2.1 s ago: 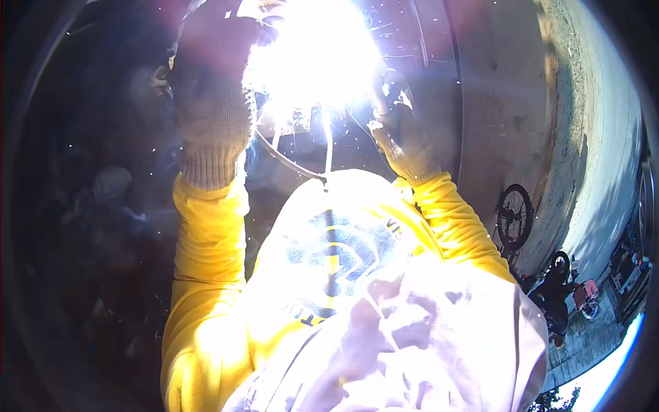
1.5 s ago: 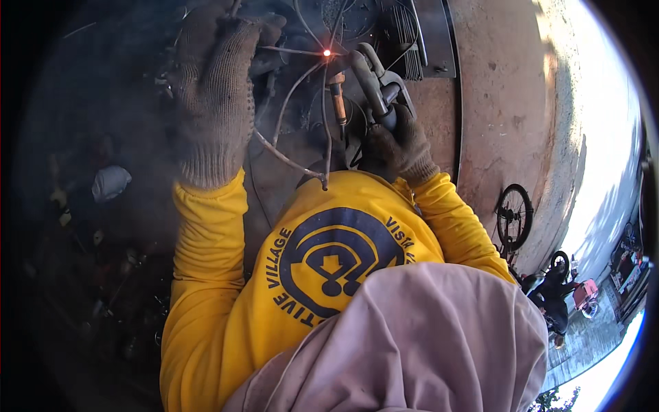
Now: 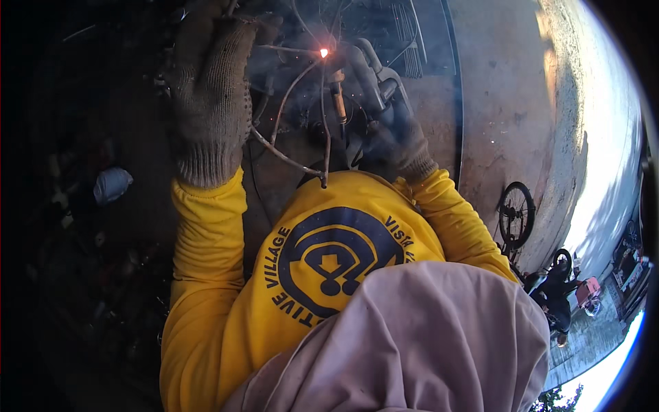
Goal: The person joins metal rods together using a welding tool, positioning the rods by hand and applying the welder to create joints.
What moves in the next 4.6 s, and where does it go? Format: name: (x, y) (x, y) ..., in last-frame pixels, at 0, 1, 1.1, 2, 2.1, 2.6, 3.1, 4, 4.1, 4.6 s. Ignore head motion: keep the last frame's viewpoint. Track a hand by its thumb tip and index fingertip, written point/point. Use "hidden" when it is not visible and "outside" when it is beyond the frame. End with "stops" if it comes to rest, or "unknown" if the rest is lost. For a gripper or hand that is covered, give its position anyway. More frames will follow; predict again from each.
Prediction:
welded metal rod frame: (322, 55) (320, 68) (319, 70) (319, 54) (319, 55) (321, 54) (319, 57) (316, 54) (317, 52) (322, 54)
welding electrode holder: (375, 78) (380, 91) (380, 90) (377, 77) (375, 79) (370, 82) (375, 91) (387, 76) (386, 80) (358, 79)
left hand: (223, 36)/(221, 10) (237, 38)/(232, 6) (238, 34)/(234, 2) (229, 32)/outside (229, 31)/outside (230, 21)/outside (228, 47)/(217, 9) (239, 7)/outside (229, 9)/outside (214, 19)/outside
right hand: (369, 124)/(379, 93) (367, 129)/(369, 102) (370, 130)/(375, 103) (371, 136)/(377, 98) (374, 134)/(379, 99) (369, 133)/(379, 103) (364, 132)/(367, 102) (378, 126)/(384, 103) (378, 128)/(384, 106) (361, 132)/(366, 109)

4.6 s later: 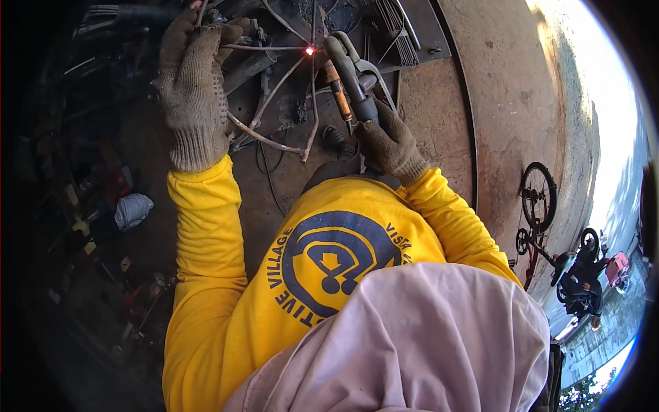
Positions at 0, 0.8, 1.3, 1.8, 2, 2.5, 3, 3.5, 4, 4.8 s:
welding electrode holder: (353, 75) (361, 72) (356, 72) (353, 75) (356, 73) (352, 71) (349, 72) (361, 87) (359, 67) (353, 70)
left hand: (204, 35)/(200, 6) (215, 39)/(206, 20) (205, 32)/(204, 10) (200, 30)/(202, 1) (204, 29)/(201, 3) (208, 30)/(202, 7) (205, 33)/(203, 7) (206, 50)/(209, 27) (215, 28)/(213, 3) (213, 27)/outside

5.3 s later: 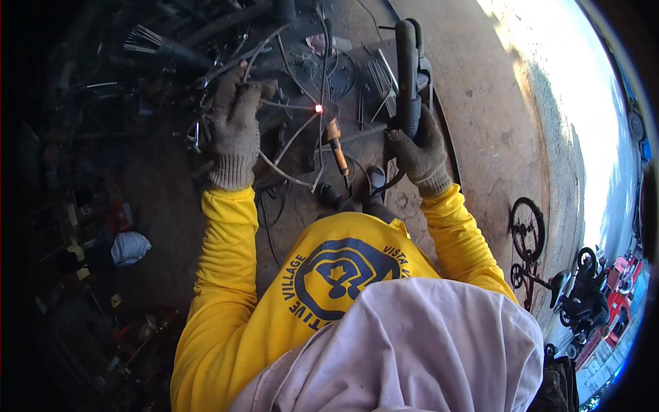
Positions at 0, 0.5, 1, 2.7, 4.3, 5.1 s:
welded metal rod frame: (317, 108) (311, 111) (307, 113) (353, 146) (316, 112) (317, 113)
welding electrode holder: (410, 76) outside outside outside hidden hidden
ball-peen hammer: hidden hidden (235, 88) (235, 88) (441, 52) (343, 104)
left hand: (253, 88)/(246, 63) (254, 91)/(251, 72) (257, 97)/(246, 78) (316, 57)/(292, 46) (280, 58)/(282, 37) (268, 63)/(265, 44)
right hand: (396, 125)/(401, 100) outside unknown

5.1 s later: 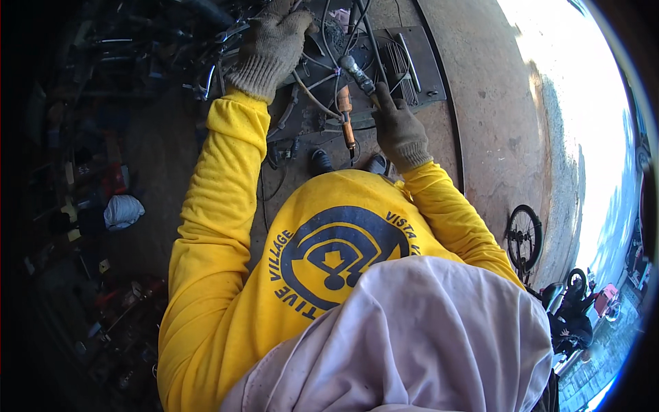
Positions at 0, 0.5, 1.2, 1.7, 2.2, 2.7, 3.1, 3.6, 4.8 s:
welded metal rod frame: (336, 72) (336, 69) (334, 67) (334, 70) (345, 60) (349, 61) (336, 77) (326, 79) (354, 119)
ball-peen hammer: (359, 78) (359, 81) (352, 85) (388, 87) (426, 121) (421, 126) (403, 120) (416, 56) (240, 40)
left hand: (295, 18)/(294, 2) (298, 14)/outside (299, 18)/(296, 2) (281, 24)/(281, 7) (236, 21)/outside (235, 17)/outside (273, 27)/(279, 9) (271, 38)/(270, 20) (353, 24)/(359, 15)
right hand: (378, 115)/(380, 84) (375, 117)/(378, 86) (373, 119)/(374, 87) (386, 120)/(397, 94) (418, 148)/(425, 136) (413, 149)/(420, 139) (399, 146)/(405, 136) (417, 89)/(423, 75) (258, 39)/(253, 30)

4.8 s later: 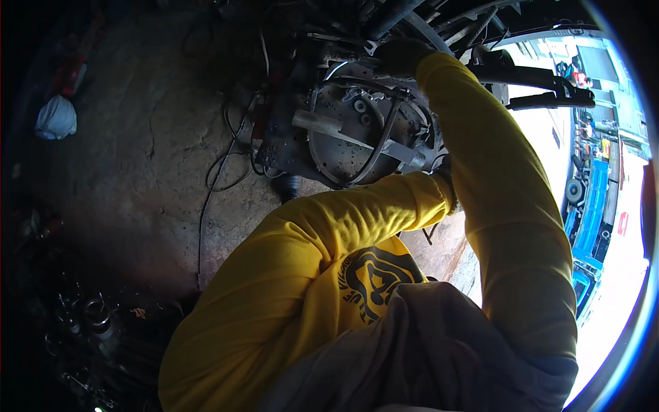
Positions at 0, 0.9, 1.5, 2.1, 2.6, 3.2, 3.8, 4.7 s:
welded metal rod frame: (435, 221) (454, 198) (462, 199) (457, 179) (449, 162) (450, 159) (451, 159) (466, 162)
flat metal file: hidden hidden hidden hidden hidden (341, 30) (316, 9) (479, 118)
left hand: (486, 174)/(486, 164) (496, 178)/(494, 165) (502, 176)/(495, 157) (466, 141)/(471, 121) (324, 25)/(336, 21) (319, 23)/(338, 20) outside (414, 132)/(429, 134)
right hand: (382, 74)/(378, 57) (577, 220)/(576, 190) (462, 233)/(479, 220) (441, 201)/(439, 198) (433, 192)/(432, 190) (428, 181)/(427, 183) (428, 183)/(428, 184) (414, 176)/(413, 167)

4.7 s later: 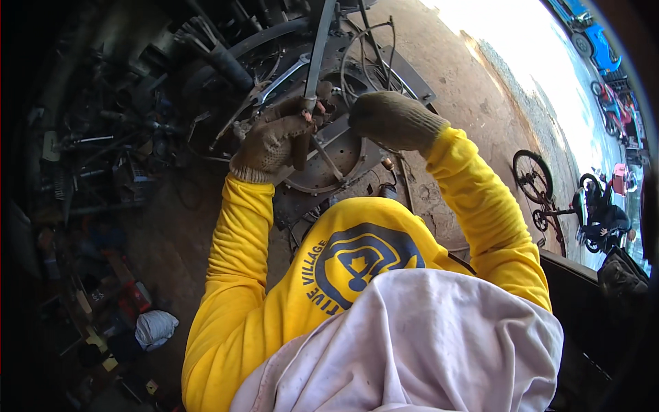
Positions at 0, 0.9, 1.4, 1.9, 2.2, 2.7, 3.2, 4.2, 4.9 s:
welded metal rod frame: (379, 72) (438, 74) (413, 102) (415, 102) (421, 101) (427, 94) (424, 92) (430, 83) (430, 89)
flat metal file: (319, 51) (409, 61) (479, 61) (411, 115) (399, 113) (408, 107) (403, 106) (397, 103) (412, 124)
left hand: (302, 120)/(313, 106) (409, 100)/(403, 88) (397, 90)/(384, 73) (397, 73)/(389, 54) (409, 73)/(403, 55) (424, 68)/(415, 57) (421, 74)/(415, 64) (426, 85)/(422, 75) (423, 83)/(421, 73)
right hand: (362, 128)/(356, 123) (428, 86)/(408, 82) (479, 70)/(463, 58) (432, 156)/(428, 140) (420, 150)/(417, 135) (427, 144)/(423, 125) (424, 151)/(420, 124) (413, 141)/(410, 114) (439, 161)/(432, 140)

